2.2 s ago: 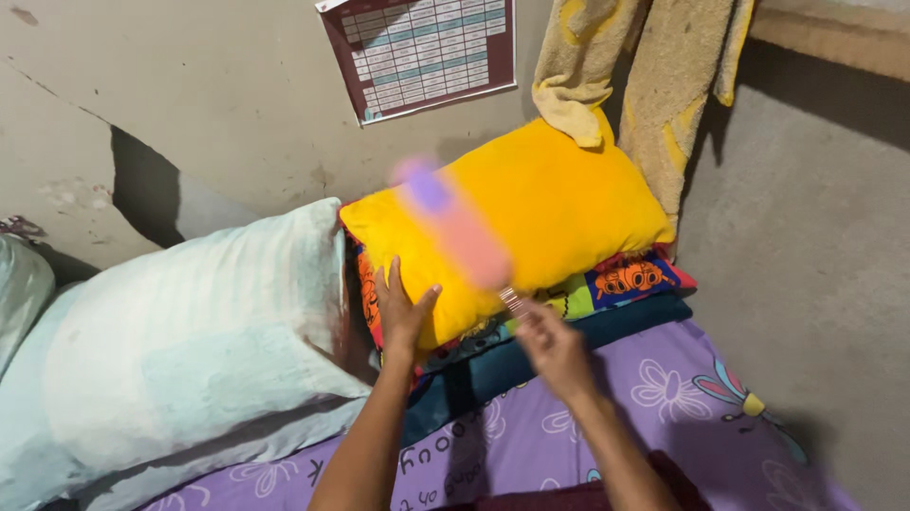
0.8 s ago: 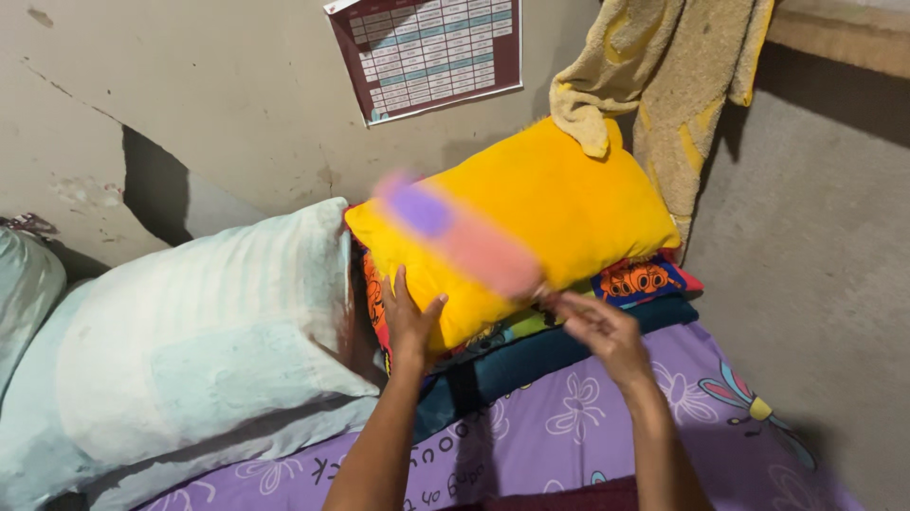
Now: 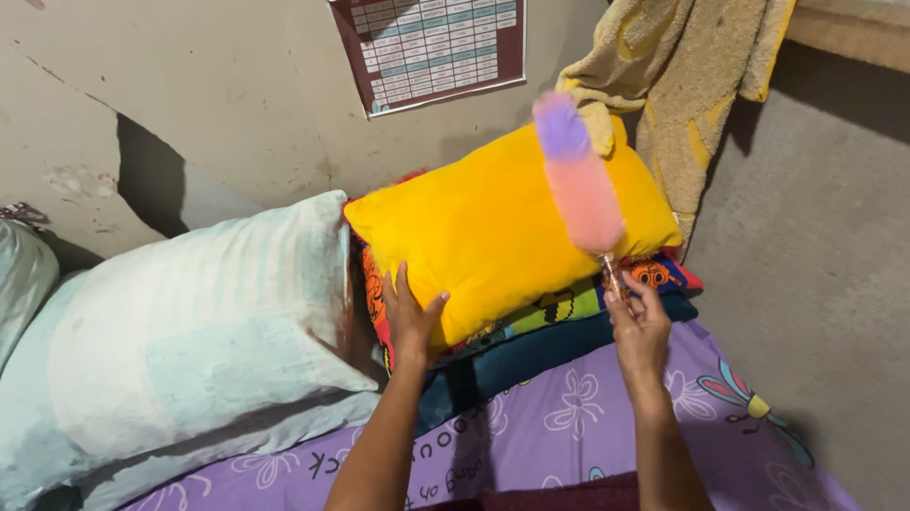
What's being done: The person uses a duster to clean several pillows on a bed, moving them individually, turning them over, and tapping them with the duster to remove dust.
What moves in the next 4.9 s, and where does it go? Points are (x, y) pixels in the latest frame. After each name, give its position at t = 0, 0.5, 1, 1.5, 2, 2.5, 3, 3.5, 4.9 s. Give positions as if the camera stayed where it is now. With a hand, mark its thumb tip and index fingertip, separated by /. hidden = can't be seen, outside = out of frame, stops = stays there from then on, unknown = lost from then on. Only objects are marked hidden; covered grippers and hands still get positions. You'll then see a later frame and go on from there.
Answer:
pink and purple duster: (584, 196) (528, 208) (471, 246) (447, 277) (652, 197) (633, 195) (464, 270) (596, 190) (630, 195)
yellow and red Winnie the Pooh pillow: (515, 227) (513, 225) (517, 224) (519, 224) (516, 219) (514, 217) (518, 217) (518, 204) (528, 208)
left hand: (446, 297)/(400, 264) (443, 299)/(398, 266) (446, 298)/(400, 265) (447, 302)/(402, 268) (454, 300)/(407, 265) (453, 300)/(408, 265) (457, 312)/(418, 276) (437, 276)/(419, 251) (429, 267)/(396, 241)
right hand: (605, 295)/(615, 274) (583, 309)/(586, 289) (554, 320)/(555, 295) (534, 331)/(529, 308) (644, 293)/(663, 278) (631, 292)/(645, 276) (547, 335)/(543, 310) (615, 309)/(628, 287) (612, 299)/(633, 282)

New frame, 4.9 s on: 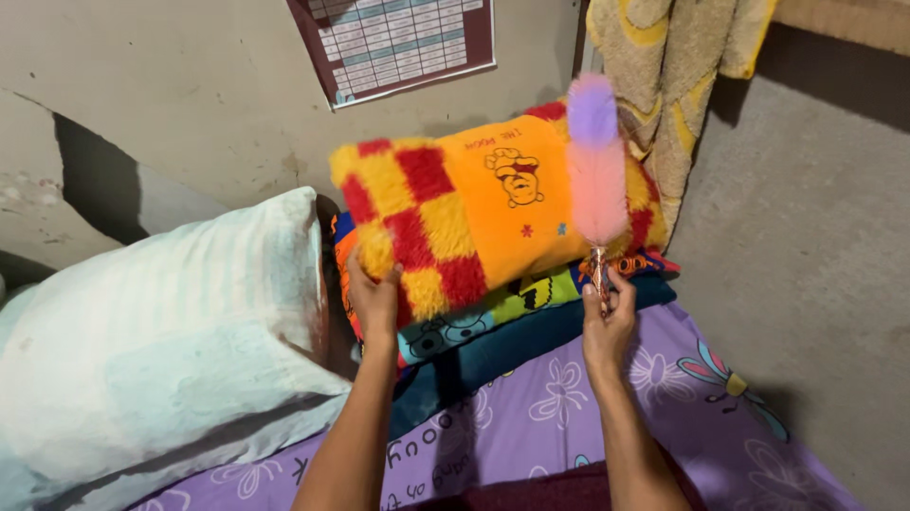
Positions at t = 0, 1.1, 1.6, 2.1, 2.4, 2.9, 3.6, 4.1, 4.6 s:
pink and purple duster: (599, 185) (422, 262) (504, 214) (588, 184) (450, 250) (460, 252) (465, 258) (477, 247) (560, 205)
left hand: (401, 270)/(364, 246) (401, 296)/(363, 271) (398, 297)/(361, 272) (404, 294)/(365, 270) (401, 293)/(362, 266) (410, 313)/(403, 286) (418, 333)/(411, 291) stops
right hand: (588, 291)/(607, 272) (504, 324)/(505, 301) (552, 304)/(556, 283) (590, 284)/(603, 266) (538, 323)/(535, 298) (541, 330)/(541, 307) (551, 335)/(548, 311) (553, 332)/(552, 313) (584, 308)/(591, 288)

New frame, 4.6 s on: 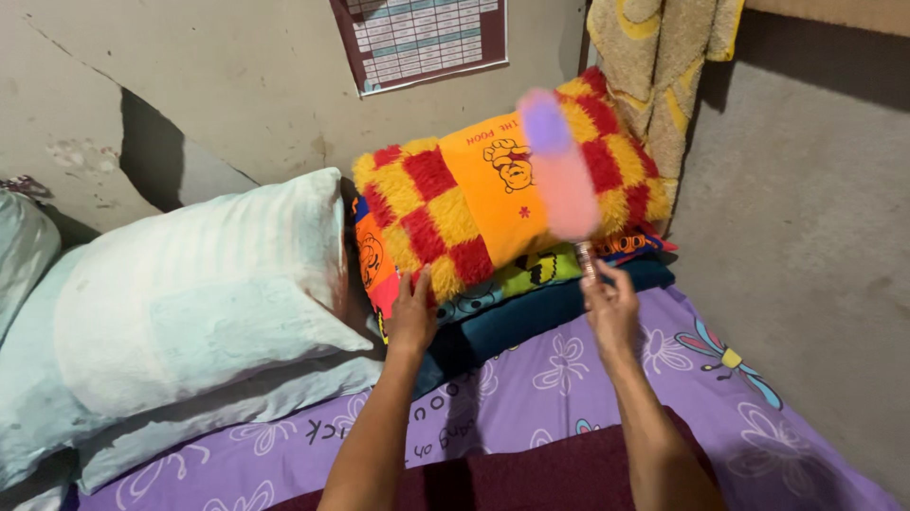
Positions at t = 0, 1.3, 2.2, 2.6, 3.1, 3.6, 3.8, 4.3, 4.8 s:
pink and purple duster: (564, 187) (367, 239) (381, 250) (386, 255) (388, 305) (488, 392) (567, 383) (746, 360) (662, 355)
left hand: (430, 311)/(427, 270) (300, 344)/(298, 311) (264, 362)/(270, 326) (263, 365)/(269, 329) (261, 369)/(270, 329) (342, 368)/(328, 331) (442, 408)/(426, 365) (495, 451)/(488, 415) (489, 457)/(486, 430)
right hand: (584, 280)/(591, 265) (441, 328)/(443, 300) (405, 300)/(414, 284) (404, 308)/(415, 296) (424, 351)/(432, 338) (579, 443)/(569, 412) (675, 464)/(657, 433) (777, 462)/(772, 442) (724, 445)/(726, 431)

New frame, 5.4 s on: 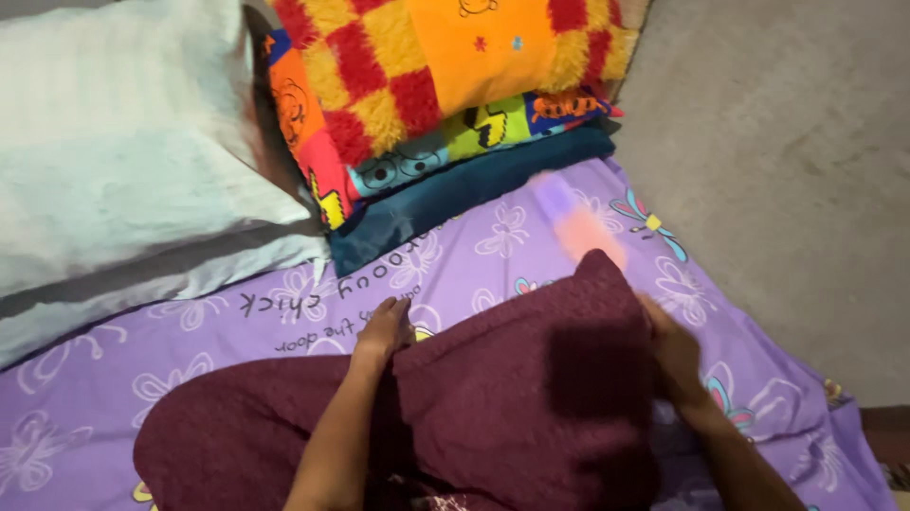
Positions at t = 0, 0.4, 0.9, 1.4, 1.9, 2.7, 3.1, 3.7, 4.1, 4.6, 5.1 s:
pink and purple duster: (583, 230) (577, 262) (571, 264) (532, 292) (482, 198) (496, 306) (477, 320) (422, 331) (426, 326) (413, 340) (616, 235)
left hand: (412, 329)/(405, 299) (432, 317)/(410, 285) (430, 319)/(406, 291) (446, 332)/(429, 304) (380, 302)/(370, 275) (392, 395)/(398, 367) (404, 345)/(409, 324) (292, 360)/(283, 339) (291, 350)/(280, 331) (298, 370)/(289, 353) (365, 403)/(341, 376)
right hand: (630, 310)/(630, 291) (554, 275)/(554, 263) (576, 269)/(579, 257) (566, 270)/(565, 254) (598, 239)/(596, 211) (531, 349)/(511, 335) (512, 367)/(506, 350) (503, 362)/(493, 348) (504, 362)/(496, 348) (498, 366)/(493, 348) (631, 289)/(651, 294)

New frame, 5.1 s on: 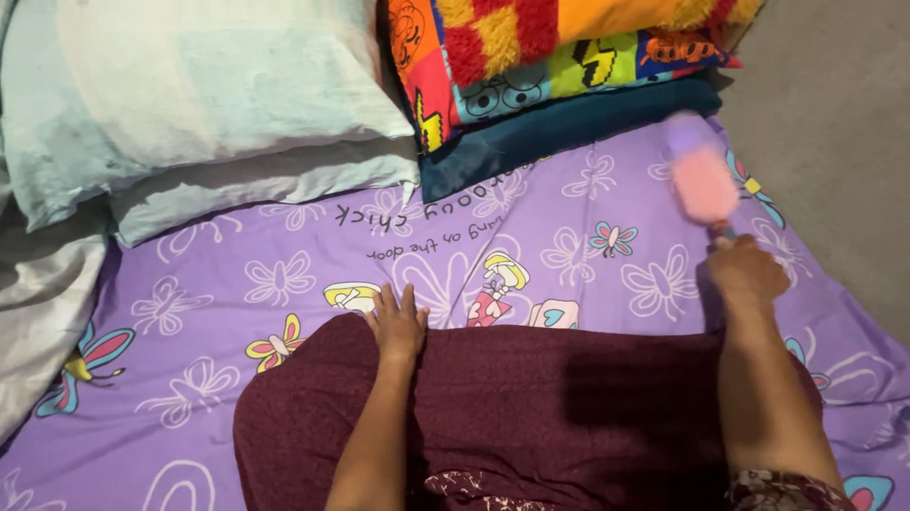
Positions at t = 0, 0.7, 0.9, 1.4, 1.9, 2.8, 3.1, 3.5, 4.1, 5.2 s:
pink and purple duster: (702, 182) (637, 196) (560, 255) (471, 251) (433, 255) (715, 169) (609, 234) (708, 180) (711, 192) (585, 283)
left hand: (426, 312)/(407, 285) (422, 311)/(406, 286) (421, 310)/(404, 285) (423, 307)/(405, 282) (427, 309)/(410, 284) (429, 309)/(412, 284) (495, 300)/(492, 275) (521, 314)/(515, 281) stops
right hand: (709, 237)/(728, 248) (674, 254)/(679, 268) (631, 280)/(642, 279) (563, 271)/(565, 257) (513, 278)/(521, 269) (730, 224)/(750, 226) (700, 266)/(699, 260) (749, 242)/(762, 244) (776, 266)/(781, 265) (688, 283)/(680, 272)

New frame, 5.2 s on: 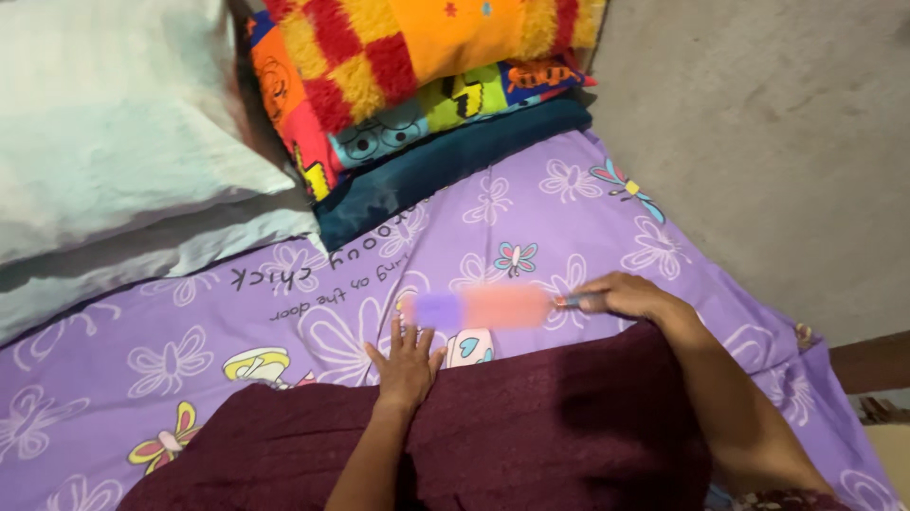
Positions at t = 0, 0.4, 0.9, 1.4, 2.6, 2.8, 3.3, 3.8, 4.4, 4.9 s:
pink and purple duster: (498, 307) (480, 233) (371, 294) (161, 356) (435, 260) (436, 281) (479, 251) (546, 206) (523, 237) (571, 187)
left hand: (441, 349)/(430, 320) (400, 376)/(388, 335) (387, 374)/(371, 340) (383, 364)/(355, 336) (325, 365)/(304, 347) (324, 363)/(301, 347) (340, 357)/(316, 339) (386, 352)/(366, 327) stops
right hand: (587, 289)/(580, 279) (559, 265)/(559, 253) (458, 297)/(452, 282) (261, 363)/(240, 351) (495, 301)/(492, 287) (512, 315)/(508, 302) (550, 292)/(546, 286) (592, 271)/(589, 261) (604, 282)/(597, 268) (611, 264)/(605, 248)

